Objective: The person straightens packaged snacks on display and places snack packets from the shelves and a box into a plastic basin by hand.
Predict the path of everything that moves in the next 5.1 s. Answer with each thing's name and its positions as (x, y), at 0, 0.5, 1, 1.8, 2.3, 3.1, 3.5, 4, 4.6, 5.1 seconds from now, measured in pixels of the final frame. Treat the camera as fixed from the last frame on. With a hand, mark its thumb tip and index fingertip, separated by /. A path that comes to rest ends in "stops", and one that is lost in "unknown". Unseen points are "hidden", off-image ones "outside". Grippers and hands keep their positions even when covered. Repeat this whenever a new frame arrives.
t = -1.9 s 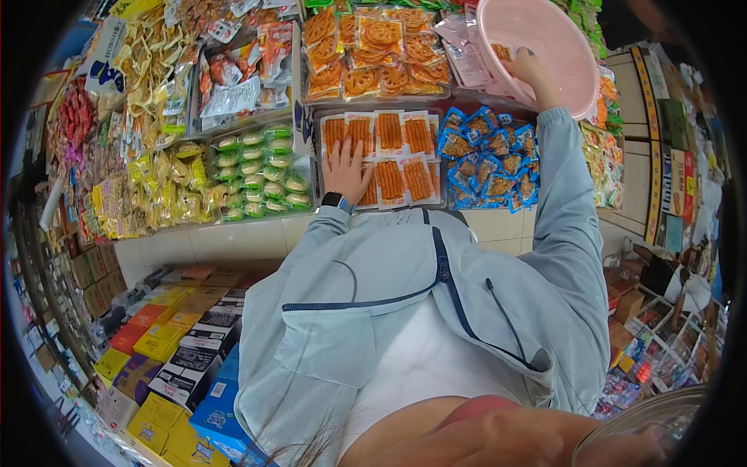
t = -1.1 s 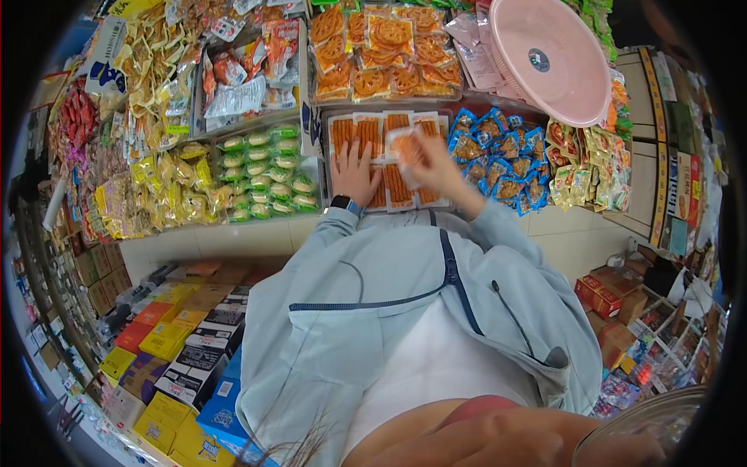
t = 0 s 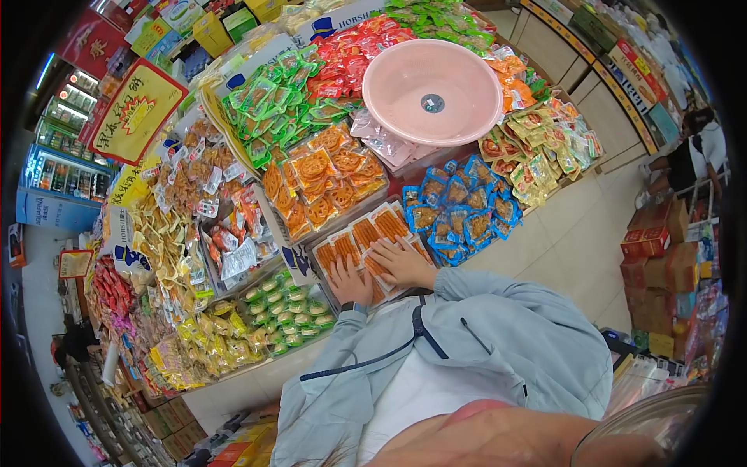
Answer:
pink plastic basin: (432, 92) (432, 92) (402, 99) (362, 114) stops
blue snack packet: hidden hidden hidden hidden hidden (460, 209) (456, 205) (409, 133) (399, 141) (399, 141)
right hand: (383, 276)/(371, 253) (463, 143)/(461, 138) (439, 139)/(433, 136) (440, 227)/(449, 200) (443, 230)/(455, 208) (468, 207)/(469, 203) (468, 202)/(465, 200) (417, 132)/(417, 118) (417, 231)/(407, 202) (415, 230)/(406, 205)

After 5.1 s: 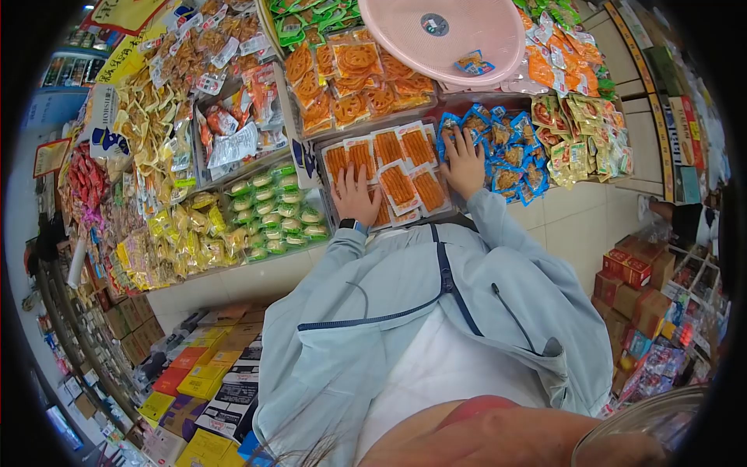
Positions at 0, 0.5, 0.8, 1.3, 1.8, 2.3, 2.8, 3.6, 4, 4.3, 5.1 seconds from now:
blue snack packet: (476, 120) (475, 118) (522, 72) (471, 61) (465, 52) (465, 52) (465, 52) hidden hidden hidden hidden
blue snack packet: hidden hidden hidden hidden hidden hidden (469, 170) (462, 53) stops
blue snack packet: hidden hidden hidden hidden hidden hidden hidden (469, 190) (473, 185) (473, 181) (450, 53)
right hand: (444, 161)/(445, 133) (468, 134)/(467, 118) (541, 85)/(534, 73) (473, 74)/(470, 61) (455, 169)/(460, 144) (450, 186)/(455, 162) (461, 176)/(462, 161) (484, 120)/(485, 102) (464, 206)/(467, 180) (477, 191)/(474, 173) (455, 151)/(453, 129)

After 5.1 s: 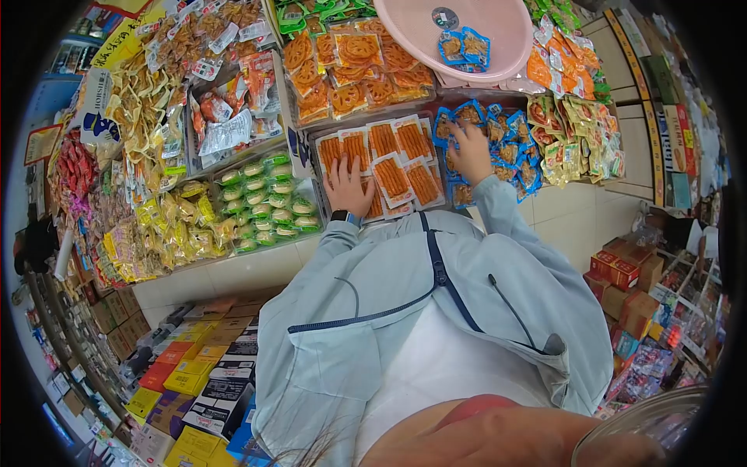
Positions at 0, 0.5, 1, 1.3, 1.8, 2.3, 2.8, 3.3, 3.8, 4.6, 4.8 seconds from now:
blue snack packet: (444, 127) (444, 131) (486, 45) (486, 45) (486, 45) hidden hidden hidden hidden hidden hidden
blue snack packet: hidden hidden hidden (498, 126) (500, 130) (480, 49) stops
blue snack packet: hidden hidden hidden hidden hidden hidden (453, 161) (454, 151) (474, 49) (419, 33) (419, 33)
right hand: (451, 145)/(450, 124) (440, 150)/(436, 135) (484, 86)/(490, 70) (481, 134)/(492, 113) (493, 135)/(505, 117) (470, 66)/(479, 47) (445, 175)/(451, 149) (465, 146)/(464, 133) (475, 61)/(477, 42) (454, 194)/(456, 174) (454, 195)/(456, 174)

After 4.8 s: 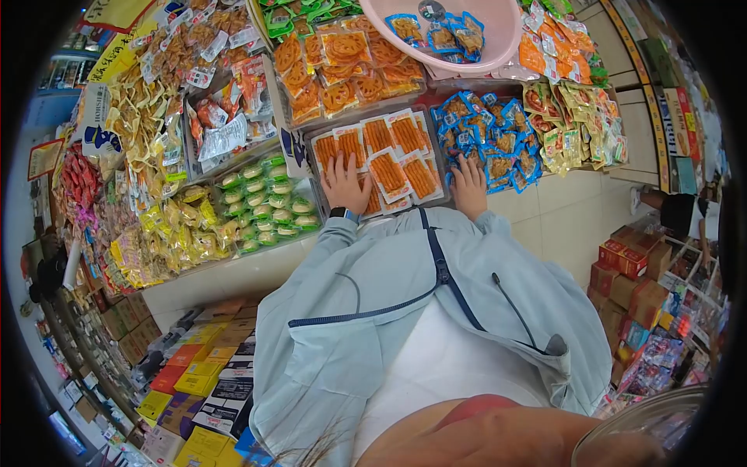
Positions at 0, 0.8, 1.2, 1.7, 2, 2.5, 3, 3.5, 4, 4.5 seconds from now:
blue snack packet: (465, 163) (469, 164) (439, 40) (423, 43) stops
blue snack packet: hidden hidden hidden hidden (507, 143) (519, 111) (462, 50) stops
right hand: (453, 187)/(453, 166) (472, 181)/(463, 169) (442, 54)/(439, 41) (496, 131)/(507, 112) (487, 149)/(499, 125) (536, 106)/(536, 100) (473, 66)/(473, 50) (489, 170)/(511, 149) (494, 163)/(514, 149) (492, 174)/(513, 161)

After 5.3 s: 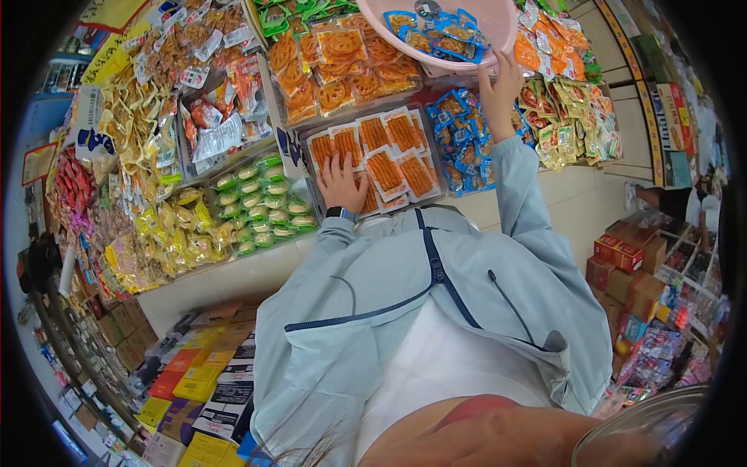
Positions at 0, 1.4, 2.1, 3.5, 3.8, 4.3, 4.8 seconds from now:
blue snack packet: hidden (519, 135) (505, 113) (451, 47) (451, 47) (451, 47) hidden
blue snack packet: hidden hidden hidden hidden (495, 164) (519, 155) (432, 35)
right hand: (479, 67)/(494, 52) (524, 142)/(530, 132) (499, 121)/(509, 105) (478, 96)/(483, 76) (480, 172)/(506, 154) (519, 152)/(520, 142) (472, 90)/(480, 71)

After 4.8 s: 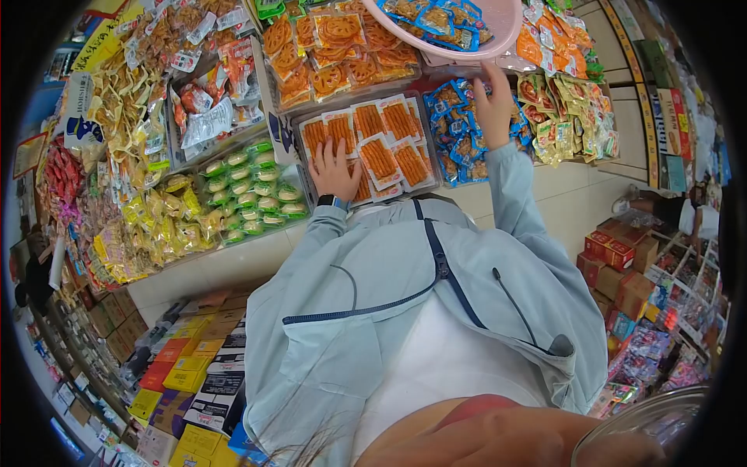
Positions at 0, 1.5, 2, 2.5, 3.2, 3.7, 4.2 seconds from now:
blue snack packet: hidden hidden (486, 130) (513, 85) (451, 36) (451, 36) hidden
blue snack packet: hidden hidden hidden hidden (481, 123) (527, 72) (462, 21)
right hand: (474, 81)/(483, 61) (478, 105)/(481, 95) (472, 143)/(474, 119) (514, 100)/(513, 94) (475, 138)/(479, 117) (528, 82)/(526, 74) (449, 103)/(443, 84)

